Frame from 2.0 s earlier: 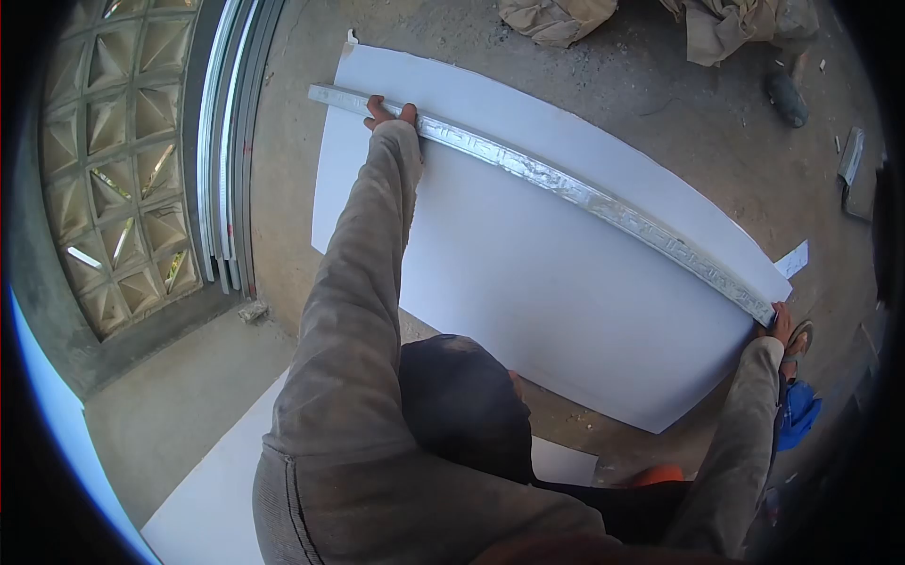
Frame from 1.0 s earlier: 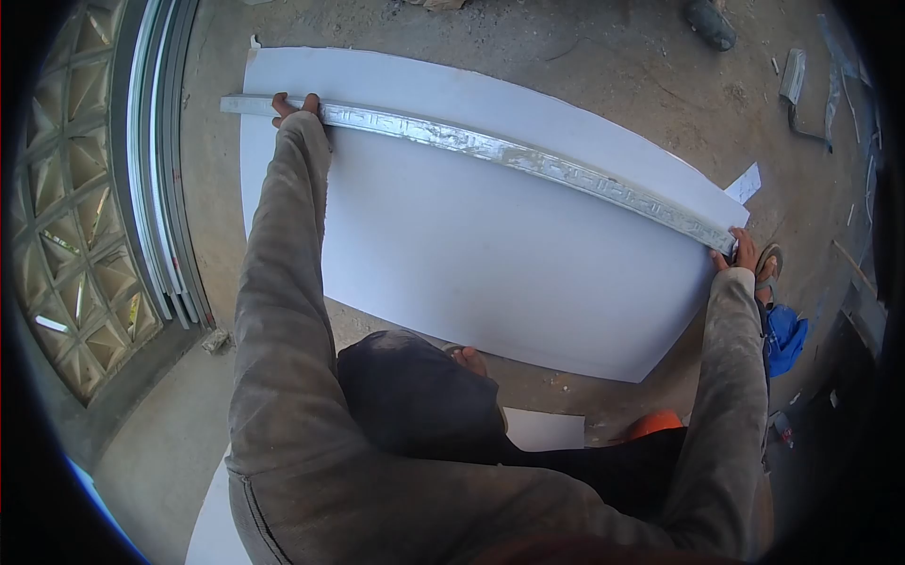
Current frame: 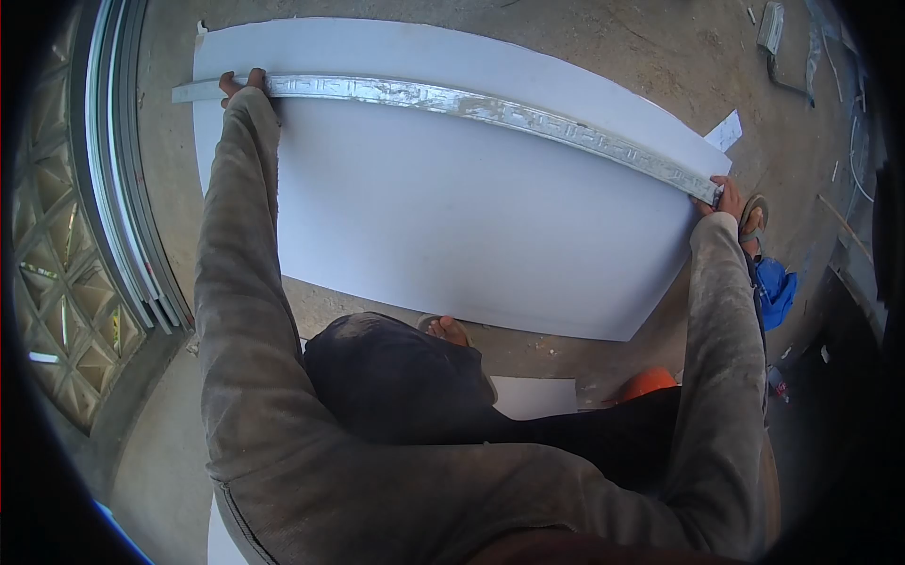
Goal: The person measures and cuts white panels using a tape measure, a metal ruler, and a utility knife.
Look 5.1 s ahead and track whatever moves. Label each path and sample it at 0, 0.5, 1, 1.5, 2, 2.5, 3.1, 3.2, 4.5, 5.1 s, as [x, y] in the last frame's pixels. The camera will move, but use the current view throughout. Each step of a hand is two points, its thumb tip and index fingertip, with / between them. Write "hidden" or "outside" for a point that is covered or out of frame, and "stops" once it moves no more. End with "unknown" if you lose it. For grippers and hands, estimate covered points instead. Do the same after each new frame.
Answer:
long silver metal straightedge: [450, 102] [468, 106] [463, 102] [454, 102] [466, 105] [483, 112] [477, 112] [483, 113] [522, 119] [493, 112]
left hand: [262, 71]/[228, 77] [261, 70]/[227, 78] [261, 69]/[229, 76] [260, 70]/[229, 76] [258, 64]/[227, 80] [263, 53]/[237, 92] [273, 52]/[232, 87] [273, 60]/[232, 91] [284, 51]/[240, 85] [282, 56]/[231, 88]
right hand: [698, 198]/[716, 181] [696, 205]/[714, 179] [716, 195]/[711, 177] [716, 189]/[711, 174] [713, 189]/[710, 175] [706, 182]/[706, 178] [712, 182]/[709, 182] [712, 182]/[710, 181] [736, 201]/[746, 177] [771, 201]/[744, 175]

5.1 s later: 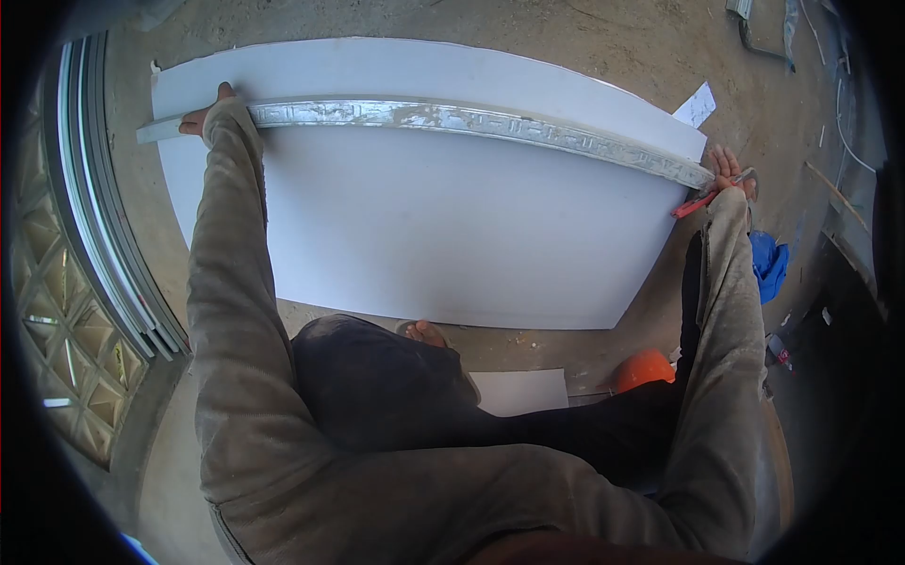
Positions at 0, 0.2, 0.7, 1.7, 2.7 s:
long silver metal straightedge: [431, 117] [408, 115] [330, 113] [240, 127] [231, 124]
red utility knife: [699, 203] [700, 200] [725, 197] [302, 58] [184, 79]
left hand: [227, 88]/[185, 127] [223, 91]/[190, 125] [210, 100]/[183, 133] [206, 117]/[182, 134] [212, 118]/[181, 137]
right hand: [753, 175]/[723, 148] [746, 172]/[718, 145] [720, 151]/[722, 139] [285, 66]/[295, 46] [170, 81]/[173, 74]

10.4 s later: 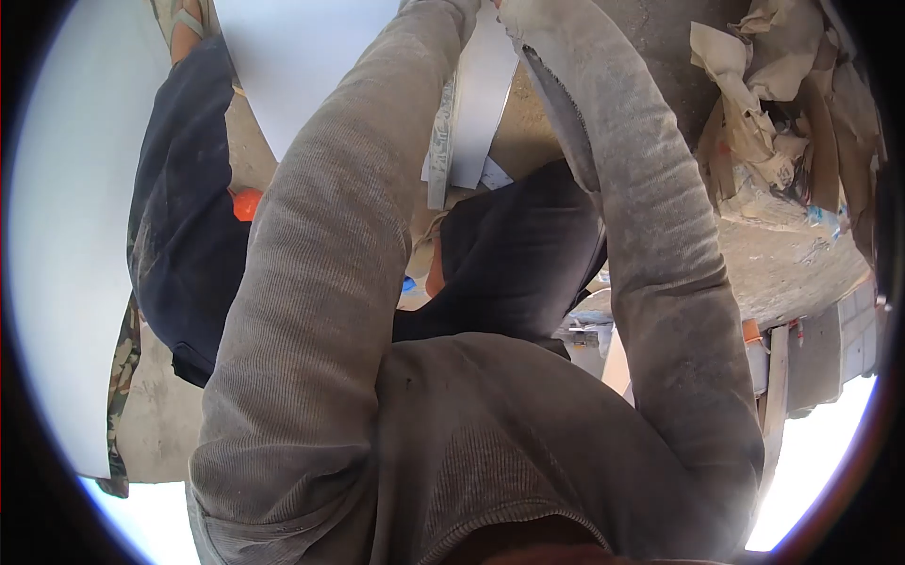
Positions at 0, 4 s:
long silver metal straightedge: [444, 120] [445, 143]
left hand: outside [457, 49]/[442, 15]
right hand: outside [448, 118]/[469, 88]

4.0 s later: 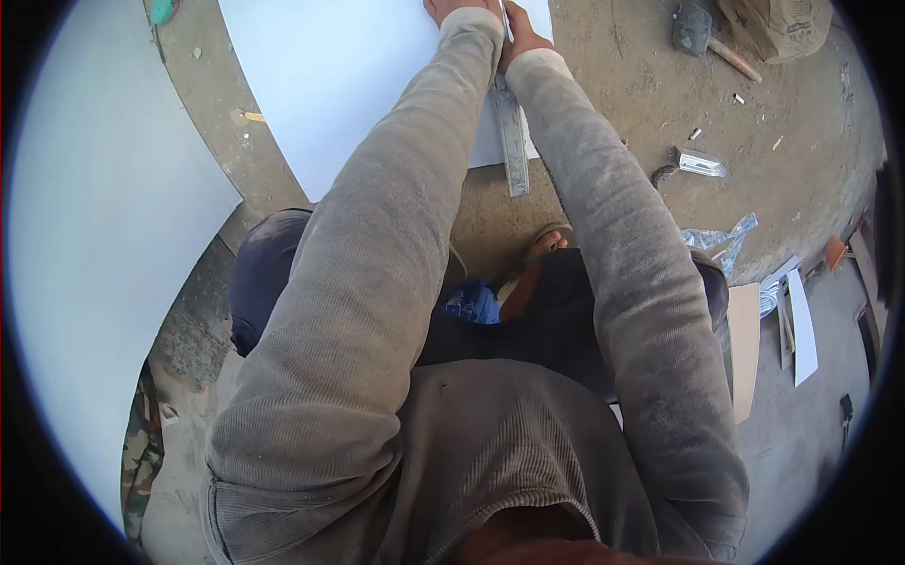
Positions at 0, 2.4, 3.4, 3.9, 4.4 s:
long silver metal straightedge: [506, 92] [506, 102] [111, 267] [212, 334] [218, 311]
red utility knife: hidden [542, 197] [671, 37] [649, 31] [650, 33]
right hand: [502, 41]/[511, 10] [554, 219]/[550, 187] [637, 54]/[641, 38] [618, 46]/[619, 33] [621, 40]/[621, 30]

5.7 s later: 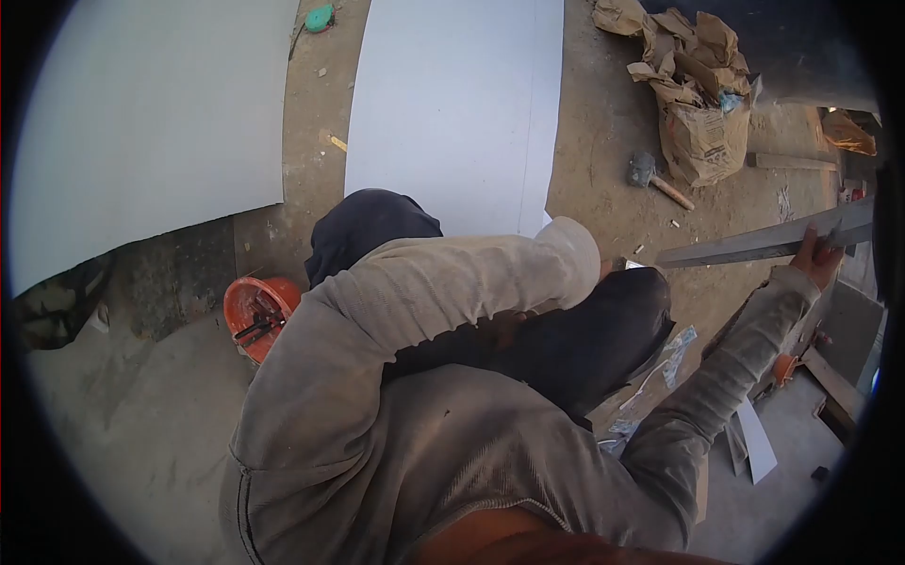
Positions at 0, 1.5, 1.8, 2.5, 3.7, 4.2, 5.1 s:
long silver metal straightedge: [799, 236] [703, 156] stops
white rectangular panel: [455, 85] [455, 85] [455, 85] [459, 99] [507, 86] [483, 112] [448, 70]
red utility knife: hidden [678, 183] [564, 186] [552, 212] [719, 188] [676, 225] [589, 187]
left hand: [576, 291]/[581, 269] [392, 258]/[382, 252] [381, 255]/[371, 249] [366, 245]/[358, 241] [266, 206]/[279, 195] [273, 232]/[290, 218] [347, 186]/[336, 182]
right hand: [813, 227]/[833, 232] [666, 188]/[666, 182] [556, 184]/[558, 186] [540, 220]/[548, 224] [700, 203]/[688, 195] [661, 237]/[651, 228] [574, 200]/[581, 194]

